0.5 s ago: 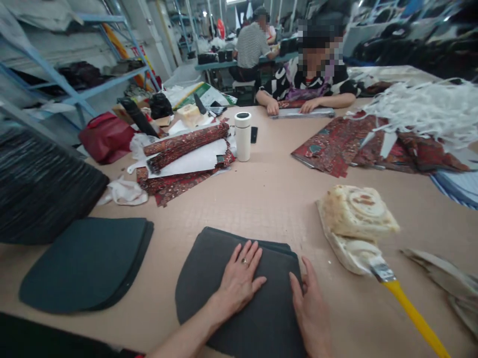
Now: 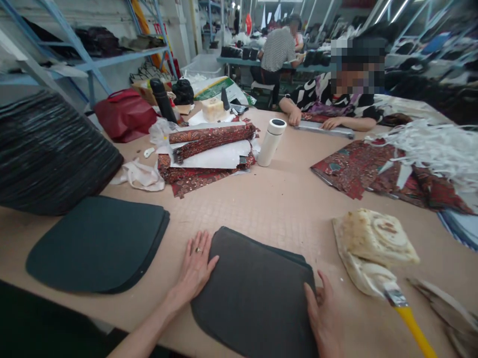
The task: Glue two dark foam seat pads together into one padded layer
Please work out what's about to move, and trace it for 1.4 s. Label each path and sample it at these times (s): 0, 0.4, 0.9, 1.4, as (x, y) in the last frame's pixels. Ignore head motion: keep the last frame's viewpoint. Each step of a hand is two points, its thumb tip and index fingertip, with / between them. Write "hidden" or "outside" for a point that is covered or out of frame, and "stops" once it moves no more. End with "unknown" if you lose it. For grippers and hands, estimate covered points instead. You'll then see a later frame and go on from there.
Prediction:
left hand: (215, 255)/(213, 235) (210, 286)/(207, 262) (201, 295)/(199, 270) (204, 268)/(202, 259)
right hand: (308, 284)/(318, 272) (308, 274)/(315, 256) (307, 273)/(314, 255) unknown

